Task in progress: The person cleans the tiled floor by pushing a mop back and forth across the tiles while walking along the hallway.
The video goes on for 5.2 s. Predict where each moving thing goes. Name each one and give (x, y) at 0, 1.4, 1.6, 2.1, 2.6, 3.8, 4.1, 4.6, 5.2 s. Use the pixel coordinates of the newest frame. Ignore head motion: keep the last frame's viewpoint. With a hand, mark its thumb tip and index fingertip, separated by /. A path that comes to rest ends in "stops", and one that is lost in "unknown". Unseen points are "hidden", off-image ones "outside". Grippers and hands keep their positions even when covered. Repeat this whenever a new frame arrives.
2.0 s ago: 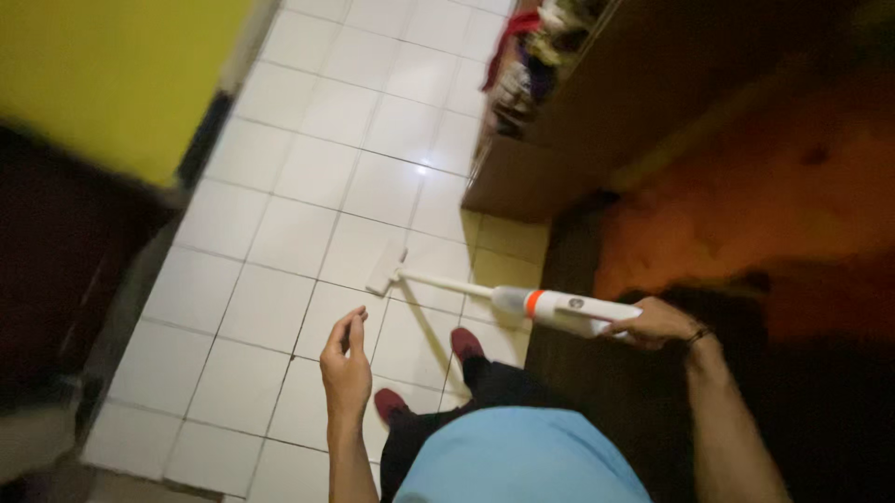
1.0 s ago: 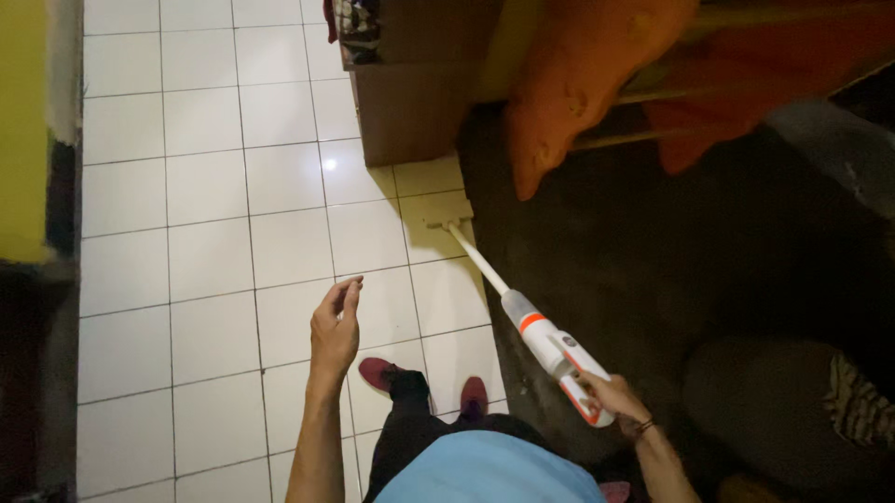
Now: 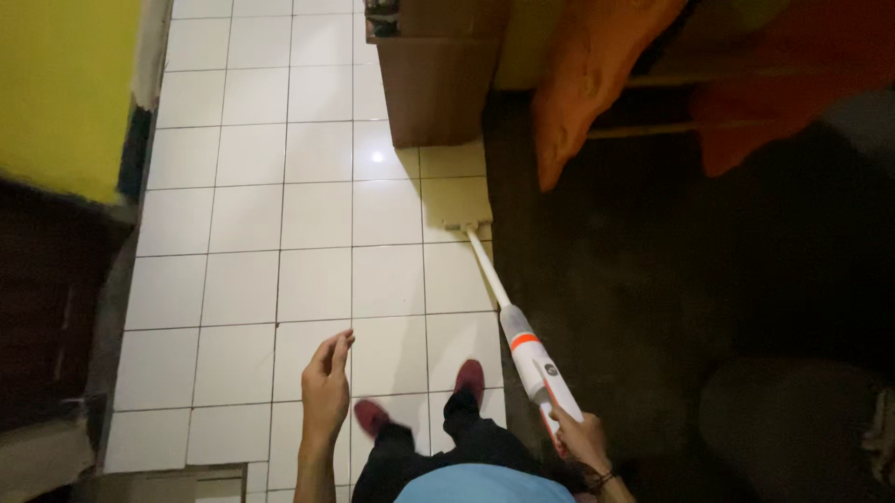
white stick vacuum with orange band: (517, 328) (454, 292) (481, 324) (498, 307) (488, 281) (442, 276) (437, 281) (426, 319) (424, 387)
left hand: (345, 340)/(353, 333) (235, 381)/(255, 367) (235, 384)/(254, 372) (263, 349)/(281, 338) (217, 390)/(241, 377) (232, 388)/(250, 376) (231, 399)/(250, 388) (226, 407)/(246, 393) (129, 502)/(157, 481)
right hand: (552, 410)/(557, 434) (481, 338)/(486, 359) (518, 385)/(518, 392) (529, 367)/(527, 378) (524, 326)/(530, 340) (461, 316)/(462, 330) (453, 329)/(461, 342) (451, 377)/(451, 388) (460, 455)/(462, 476)

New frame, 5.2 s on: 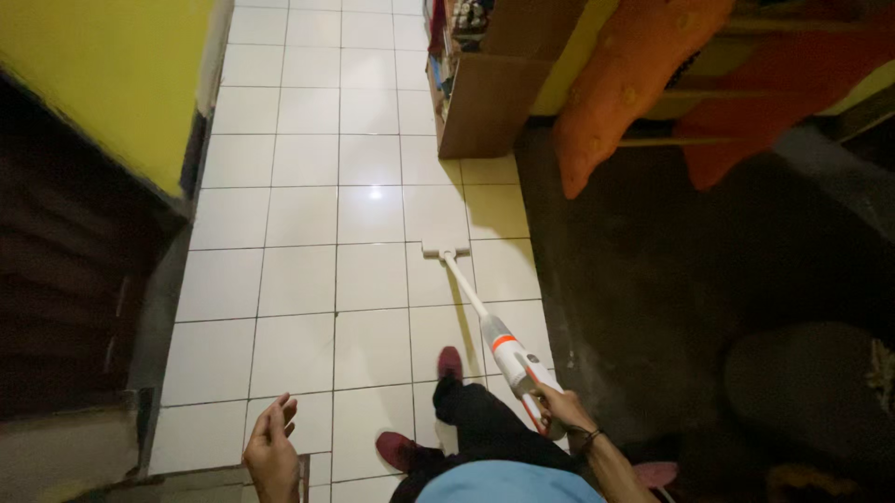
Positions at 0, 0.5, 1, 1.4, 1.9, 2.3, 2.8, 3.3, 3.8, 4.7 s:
white stick vacuum with orange band: (496, 333) (472, 273) (464, 268) (473, 269) (459, 244) (458, 329) (438, 359) (427, 265) (408, 194) (427, 291)
left hand: (274, 404)/(288, 394) (269, 391)/(282, 385) (284, 308)/(298, 304) (286, 297)/(302, 294) (279, 300)/(296, 297) (268, 332)/(286, 326) (204, 401)/(227, 391) (184, 369)/(207, 365) (216, 256)/(234, 255) (185, 332)/(208, 327)
right hand: (536, 389)/(540, 408) (497, 306)/(498, 325) (491, 317)/(494, 330) (496, 320)/(497, 337) (481, 284)/(481, 299) (490, 387)/(488, 406) (471, 418)/(475, 438) (458, 305)/(461, 318) (426, 219)/(431, 230) (460, 331)/(460, 347)

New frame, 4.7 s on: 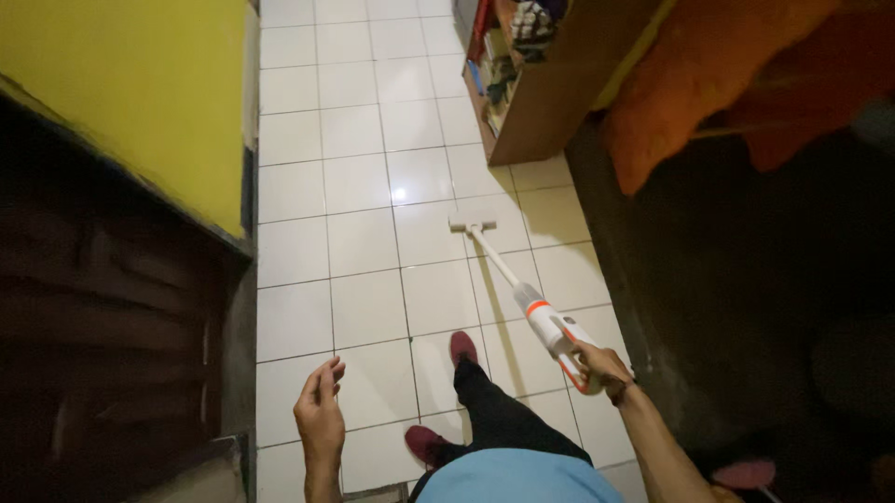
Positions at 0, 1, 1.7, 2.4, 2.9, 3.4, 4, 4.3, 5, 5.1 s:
white stick vacuum with orange band: (530, 300) (511, 244) (481, 182) (509, 282) (519, 344) (471, 243) (445, 195) (457, 240) (509, 377) (504, 376)
left hand: (323, 367)/(336, 359) (323, 324)/(335, 321) (330, 323)/(341, 318) (301, 431)/(318, 421) (313, 407)/(323, 400) (295, 347)/(306, 342) (294, 313)/(307, 315) (279, 317)/(297, 311) (248, 421)/(268, 413) (245, 419)/(266, 408)
right hand: (573, 342)/(572, 358) (547, 286)/(553, 299) (499, 203)/(502, 215) (552, 305)/(555, 320) (579, 394)/(578, 411) (509, 270)/(511, 289) (463, 212)/(471, 235) (483, 272)/(491, 293) (564, 442)/(566, 465) (562, 435)/(559, 453)

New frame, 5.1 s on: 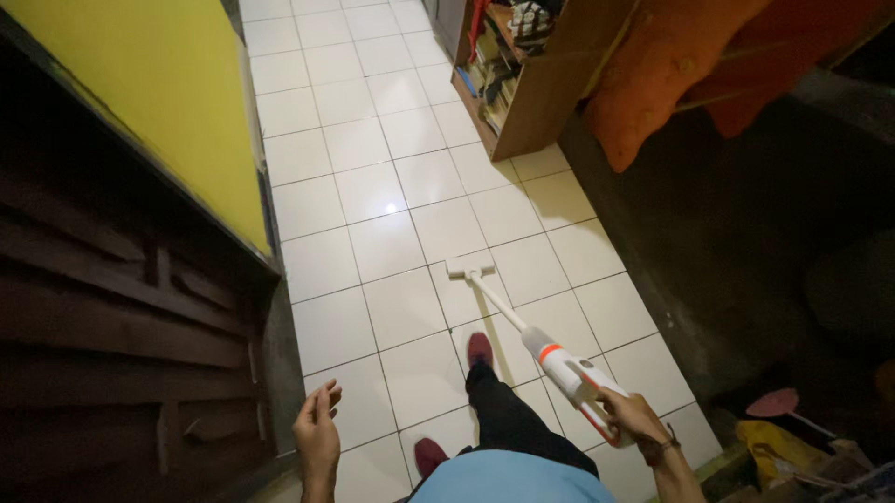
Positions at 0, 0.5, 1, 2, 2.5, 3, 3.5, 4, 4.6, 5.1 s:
white stick vacuum with orange band: (541, 344) (518, 281) (498, 227) (520, 311) (470, 251) (481, 271) (491, 239) (492, 232) (509, 302) (492, 304)
left hand: (319, 388)/(334, 381) (329, 333)/(343, 328) (365, 270)/(375, 268) (323, 389)/(335, 383) (344, 320)/(356, 314) (356, 341)/(368, 335) (357, 267)/(367, 266) (390, 290)/(398, 287) (369, 324)/(378, 320) (348, 343)/(359, 336)
right hand: (603, 390)/(601, 408) (569, 311)/(575, 328) (531, 252)/(540, 265) (578, 347)/(586, 365) (498, 276)/(510, 296) (518, 300)/(524, 311) (542, 289)/(542, 298) (537, 274)/(542, 283) (568, 344)/(574, 360) (544, 345)/(550, 359)

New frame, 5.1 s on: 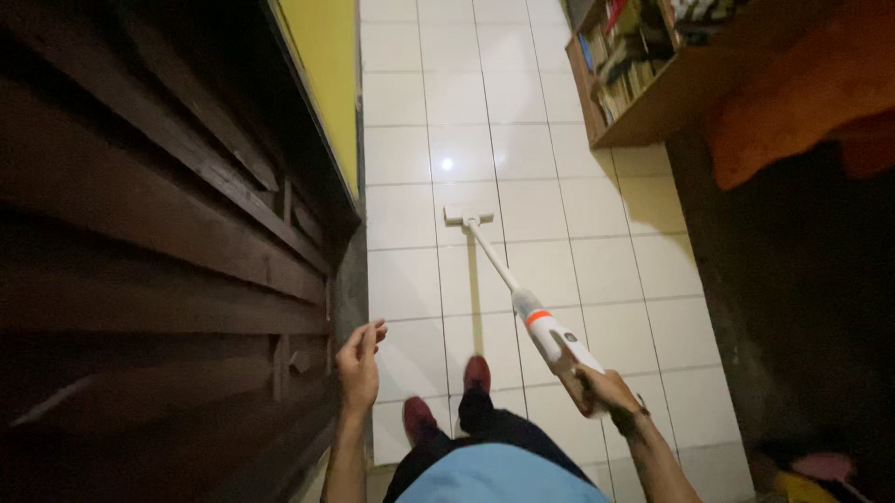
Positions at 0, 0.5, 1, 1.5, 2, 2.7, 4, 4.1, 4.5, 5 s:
white stick vacuum with orange band: (530, 307) (500, 255) (530, 314) (485, 259) (490, 301) (483, 249) (433, 267) (433, 258) (428, 302) (411, 263)
left hand: (369, 327)/(381, 318) (355, 327)/(368, 319) (343, 332)/(356, 324) (268, 309)/(273, 299) (206, 289)/(188, 269) (450, 335)/(431, 294) (302, 380)/(284, 353) (287, 389)/(270, 363) (309, 377)/(296, 352) (316, 364)/(305, 340)
right hand: (579, 368)/(581, 385) (528, 295)/(528, 308) (587, 371)/(591, 386) (518, 299)/(522, 312) (537, 350)/(544, 367) (506, 286)/(515, 304) (461, 301)/(466, 316) (460, 293)/(464, 305) (448, 344)/(459, 362) (426, 284)/(430, 312)

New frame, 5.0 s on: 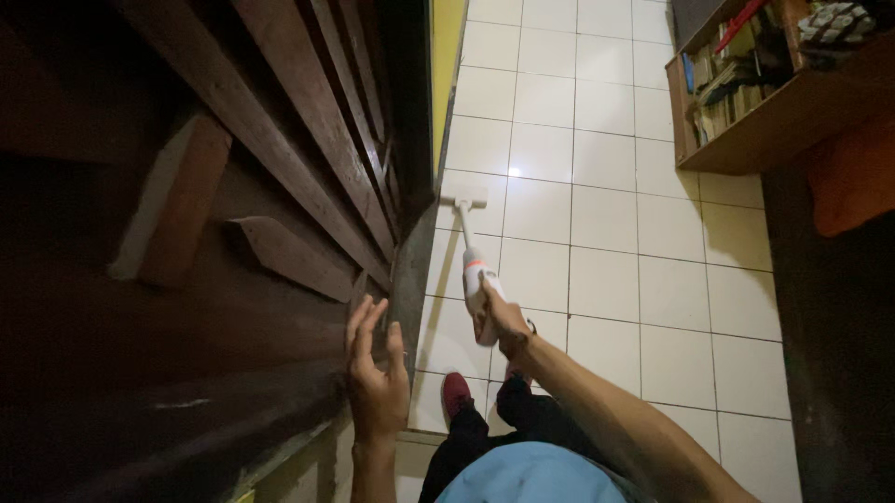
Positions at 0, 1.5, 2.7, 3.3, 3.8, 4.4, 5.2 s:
white stick vacuum with orange band: (473, 260) (572, 296) (678, 349) (705, 306) (750, 273) (766, 167) (802, 227)
left hand: (393, 328)/(383, 305) (411, 335)/(415, 319) (491, 313)/(491, 300) (594, 268)/(592, 255) (653, 203)/(647, 197) (634, 103)/(629, 100) (791, 118)/(777, 116)
right hand: (484, 282)/(483, 310) (608, 342)/(601, 368) (720, 407)/(709, 434) (709, 351)/(687, 375) (762, 317)/(736, 342) (763, 177)/(735, 197) (851, 276)/(855, 301)

